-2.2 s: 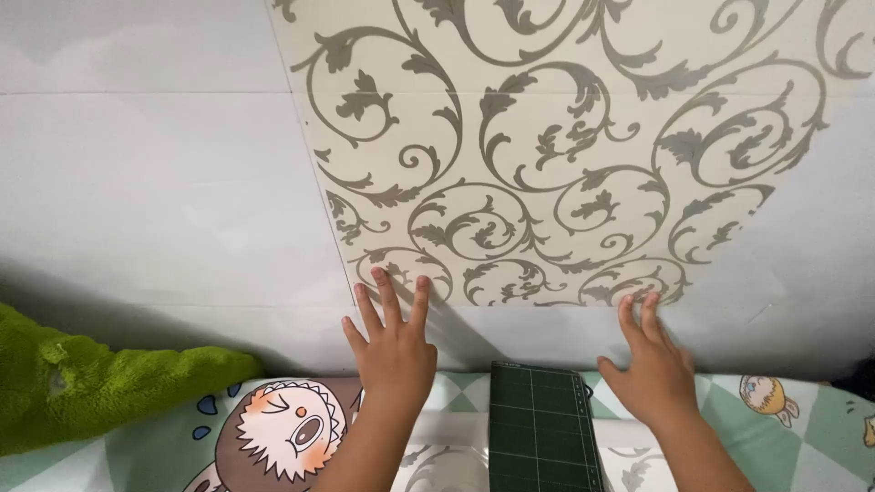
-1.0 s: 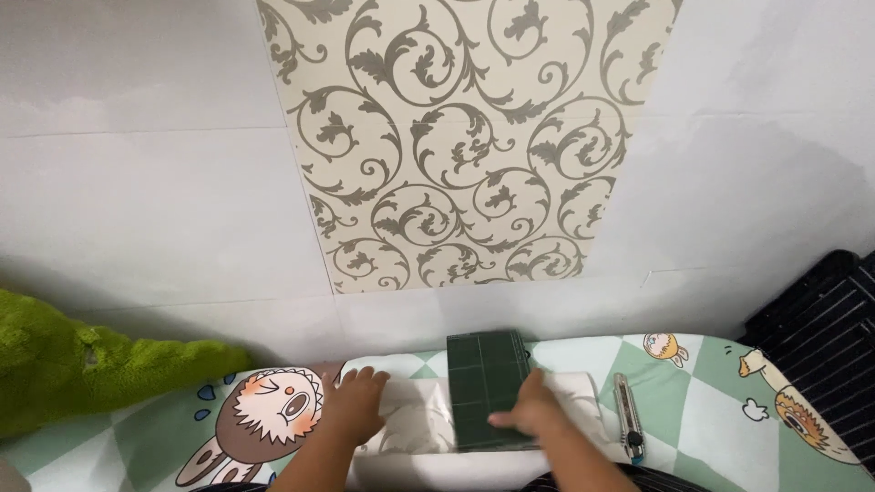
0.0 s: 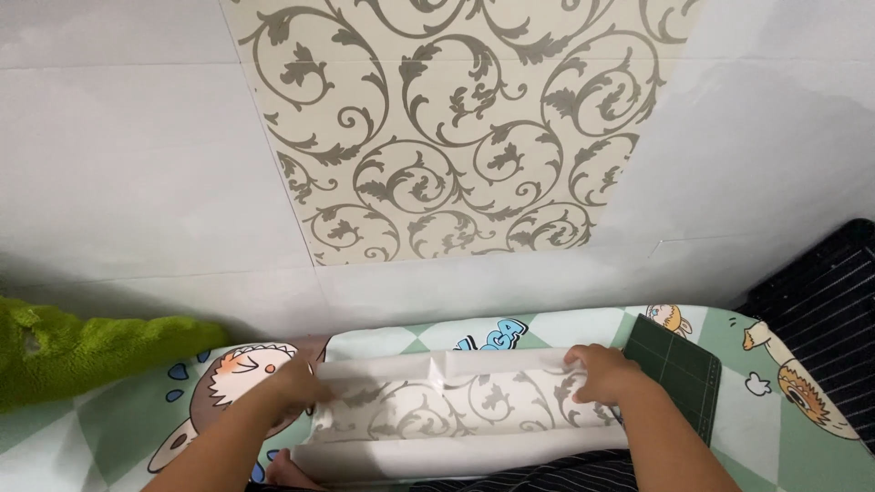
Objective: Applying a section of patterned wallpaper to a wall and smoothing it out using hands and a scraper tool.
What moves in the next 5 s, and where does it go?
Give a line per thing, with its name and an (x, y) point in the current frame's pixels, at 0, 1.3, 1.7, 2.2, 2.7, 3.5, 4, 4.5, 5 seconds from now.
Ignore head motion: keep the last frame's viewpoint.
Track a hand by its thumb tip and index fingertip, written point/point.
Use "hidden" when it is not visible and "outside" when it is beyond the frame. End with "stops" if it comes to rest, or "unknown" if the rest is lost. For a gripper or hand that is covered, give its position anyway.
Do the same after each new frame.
left hand: (330, 401)/(320, 363) (327, 385)/(319, 366) (386, 406)/(397, 343) (386, 373)/(385, 361) (379, 355)/(376, 357) (435, 365)/(428, 352) (434, 362)/(430, 350) (433, 364)/(421, 349) (374, 379)/(366, 354)
right hand: (582, 404)/(569, 366) (582, 366)/(583, 349) (589, 362)/(590, 364) (593, 359)/(598, 361) (595, 344)/(597, 346) (593, 347)/(591, 336) (523, 350)/(520, 338) (536, 360)/(538, 355) (541, 353)/(543, 356)

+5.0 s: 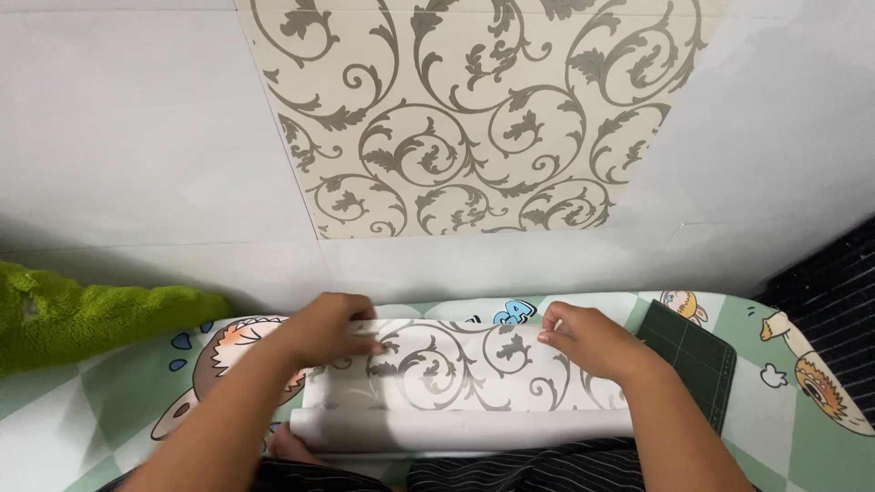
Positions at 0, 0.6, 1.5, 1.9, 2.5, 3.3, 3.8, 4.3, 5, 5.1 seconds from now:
patterned wallpaper sheet with curled backing: (470, 379) (470, 366) (473, 355) (475, 355) (479, 345) (478, 347) (482, 344) (470, 344) (477, 335) (479, 335)
left hand: (377, 359)/(370, 334) (352, 330)/(356, 313) (335, 302)/(335, 320) (338, 301)/(342, 307) (318, 288)/(328, 291) (119, 477)/(109, 462) unknown
right hand: (550, 338)/(552, 341) (558, 327)/(561, 328) (595, 317)/(621, 264) (599, 313)/(611, 292) (635, 279)/(637, 276) (621, 284)/(627, 279) (625, 283)/(627, 278) (611, 280)/(620, 272) (626, 274)/(627, 267) (624, 274)/(627, 269)

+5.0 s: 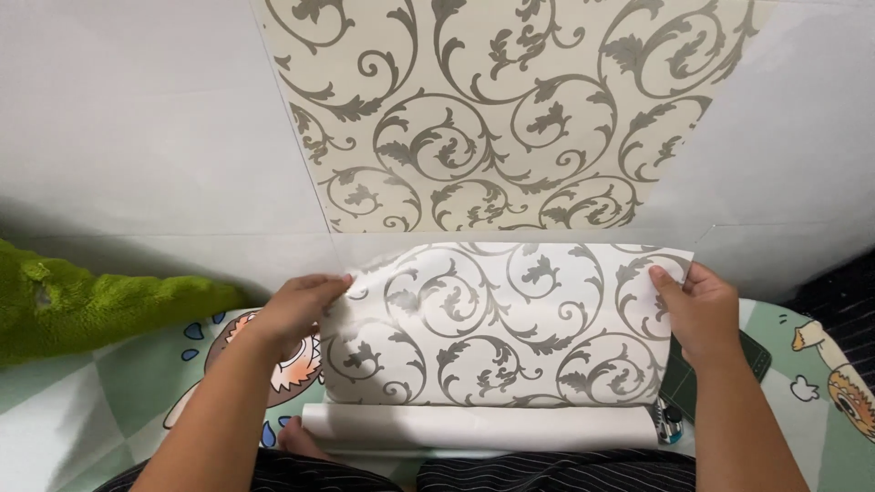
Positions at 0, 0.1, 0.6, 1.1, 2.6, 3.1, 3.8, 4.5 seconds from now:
patterned wallpaper sheet with curled backing: (495, 336) (497, 336) (496, 333) (496, 331) (488, 322) (485, 320) stops
left hand: (344, 282)/(349, 289) (341, 270)/(346, 281) (349, 271)/(352, 277) (348, 264)/(350, 265) (345, 248)/(343, 252) stops
right hand: (657, 276)/(659, 267) (656, 276)/(658, 269) (634, 279)/(637, 275) (628, 271)/(630, 272) (615, 254)/(620, 254) (617, 253)/(619, 255) (613, 242)/(621, 248) (620, 245)/(626, 249)

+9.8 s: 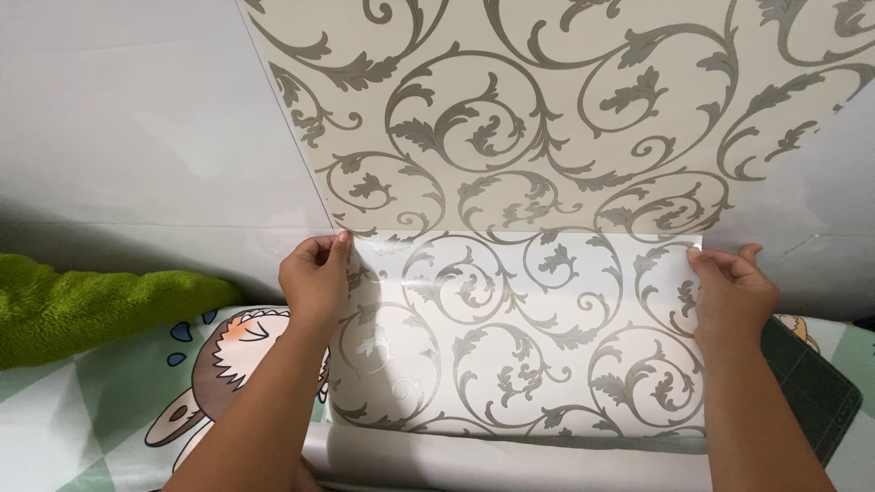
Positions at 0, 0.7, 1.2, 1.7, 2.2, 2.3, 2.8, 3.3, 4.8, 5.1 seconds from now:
patterned wallpaper sheet with curled backing: (520, 346) (519, 344) (515, 342) (508, 338) (506, 338) (505, 338) (509, 339) (511, 339) (499, 331) (495, 329)
right hand: (695, 259)/(700, 258) (693, 258)/(697, 257) (692, 255)/(694, 255) (689, 248)/(697, 245) (688, 244)/(695, 238) (691, 243)/(695, 240) (694, 246)/(690, 251) (692, 242)/(698, 239) (693, 246)/(690, 252) (691, 245)/(692, 249)

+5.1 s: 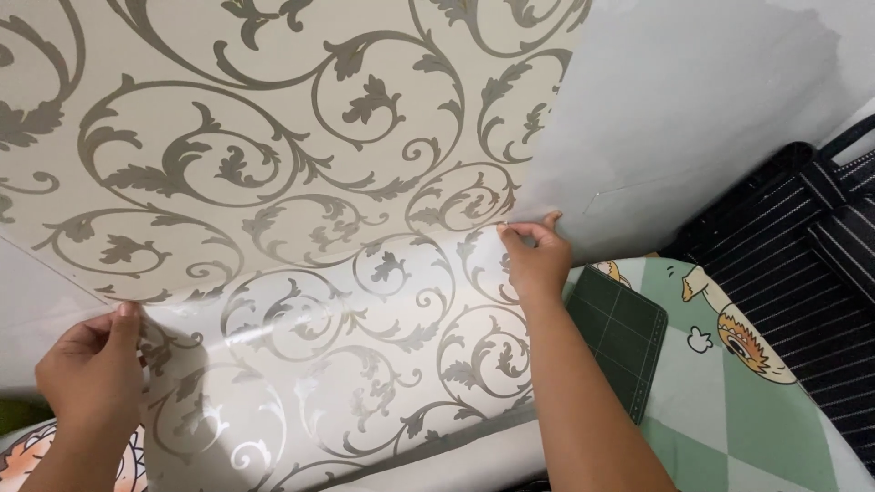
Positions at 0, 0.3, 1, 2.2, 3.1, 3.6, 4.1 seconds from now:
patterned wallpaper sheet with curled backing: (342, 369) (344, 368) (345, 369) (354, 372) (369, 370) stops
left hand: (124, 311)/(132, 328) (127, 313)/(133, 327) (125, 315)/(128, 330) (126, 324)/(131, 332) (128, 320)/(140, 343) (114, 326)/(105, 359) (131, 309)/(127, 353)
right hand: (502, 235)/(505, 238) (504, 232)/(506, 237) (502, 231)/(507, 240) (514, 220)/(518, 229) (505, 226)/(521, 238) (514, 230)/(527, 241) (504, 234)/(519, 233)

